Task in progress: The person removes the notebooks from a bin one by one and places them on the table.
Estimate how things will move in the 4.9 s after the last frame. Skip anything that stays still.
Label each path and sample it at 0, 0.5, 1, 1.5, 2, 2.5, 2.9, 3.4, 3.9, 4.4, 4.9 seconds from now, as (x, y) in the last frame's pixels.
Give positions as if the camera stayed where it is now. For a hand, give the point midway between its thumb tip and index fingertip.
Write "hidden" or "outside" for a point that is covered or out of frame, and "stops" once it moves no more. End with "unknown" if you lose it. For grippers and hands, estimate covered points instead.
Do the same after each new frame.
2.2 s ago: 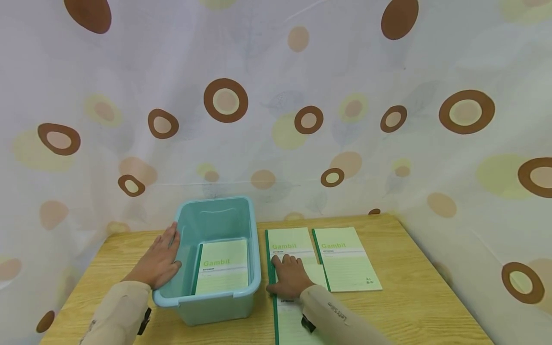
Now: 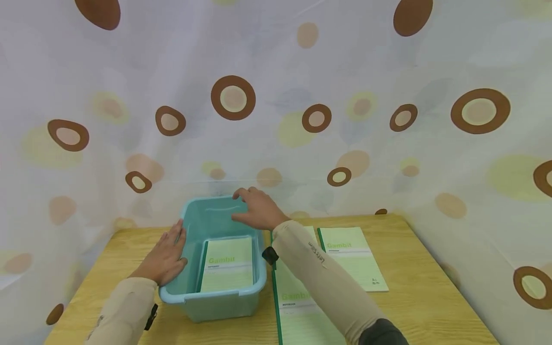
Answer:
light green Gambit notebook: (227, 266) (227, 266) (227, 266) (226, 267) (226, 267) (226, 265) (225, 263) (226, 262) (227, 257) (226, 246) (229, 229)
right hand: (240, 207) (223, 220) (222, 236) (221, 250) (220, 251) (217, 238) (210, 237) (209, 233) (208, 225) (205, 207) (211, 179)

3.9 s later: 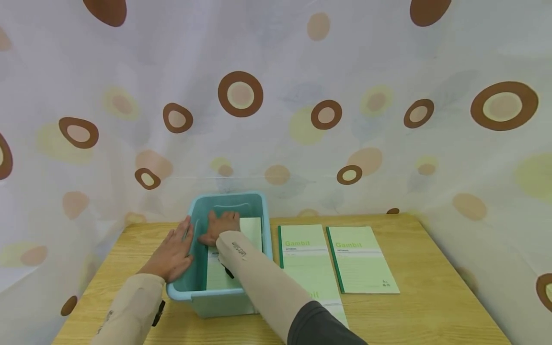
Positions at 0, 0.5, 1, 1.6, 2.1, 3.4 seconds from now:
light green Gambit notebook: (234, 256) (232, 245) (234, 229) (286, 228) (343, 255) (388, 311)
right hand: (215, 222) (213, 205) (218, 178) (271, 171) (324, 203) (351, 263)

